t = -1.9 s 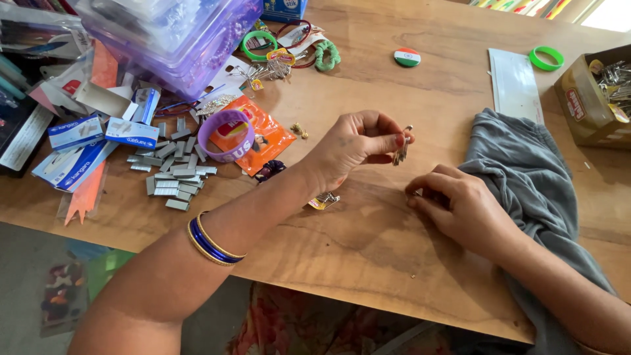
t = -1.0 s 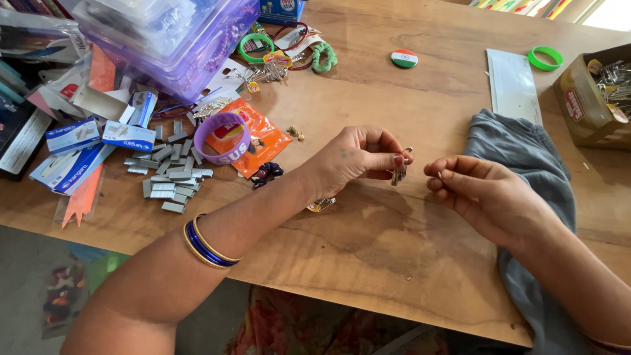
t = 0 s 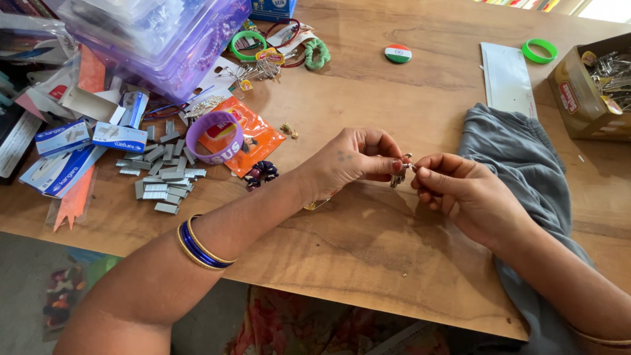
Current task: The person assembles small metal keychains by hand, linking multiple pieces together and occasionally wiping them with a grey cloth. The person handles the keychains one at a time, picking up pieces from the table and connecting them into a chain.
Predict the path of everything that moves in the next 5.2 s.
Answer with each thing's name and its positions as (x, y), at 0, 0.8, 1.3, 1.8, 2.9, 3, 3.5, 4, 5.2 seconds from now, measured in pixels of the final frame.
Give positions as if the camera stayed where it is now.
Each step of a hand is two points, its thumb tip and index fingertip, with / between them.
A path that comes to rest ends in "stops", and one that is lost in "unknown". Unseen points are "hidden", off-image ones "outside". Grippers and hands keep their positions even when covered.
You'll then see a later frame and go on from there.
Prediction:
bunch of silver safety pins: (399, 173) (399, 181) (399, 184) (405, 186) (404, 191) (404, 192) (401, 189) (405, 201) (404, 195)
left hand: (401, 164)/(399, 161) (397, 178)/(401, 173) (399, 179)/(405, 174) (400, 186)/(409, 175) (401, 172)/(397, 170) (400, 171)/(401, 165) (403, 189)/(417, 179) (401, 176)/(407, 170) (399, 165)/(401, 163)
right hand: (426, 170)/(419, 170) (415, 178)/(415, 167) (420, 177)/(417, 168) (420, 181)/(419, 174) (416, 182)/(417, 177) (416, 184)/(419, 179) (413, 180)/(416, 174) (412, 189)/(417, 183) (410, 182)/(402, 175)

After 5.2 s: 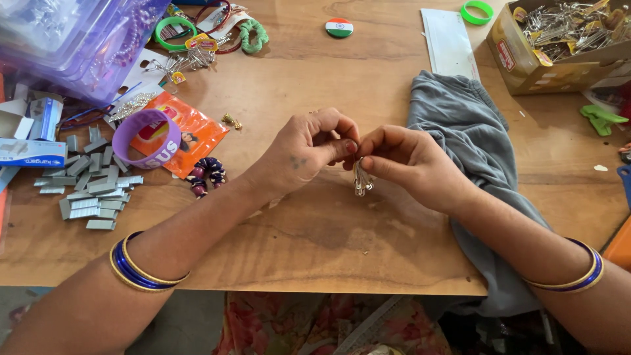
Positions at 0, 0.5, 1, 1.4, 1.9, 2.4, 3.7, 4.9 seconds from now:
bunch of silver safety pins: (362, 177) (370, 180) (374, 179) (374, 182) (377, 178) hidden hidden hidden
bunch of safety pins with yellow tag: (265, 199) (265, 199) (265, 199) (265, 199) (265, 199) (265, 199) (299, 170) (345, 163)
left hand: (353, 148)/(355, 145) (356, 151)/(358, 148) (357, 154)/(361, 151) (357, 156)/(361, 154) (357, 148)/(358, 143) (349, 129)/(347, 125) (240, 33)/(246, 38) (364, 154)/(363, 143)
right hand: (366, 164)/(357, 158) (372, 158)/(363, 152) (372, 160)/(364, 155) (370, 162)/(362, 156) (371, 158)/(363, 147) (546, 34)/(557, 26) (317, 179)/(315, 170) (370, 153)/(365, 151)

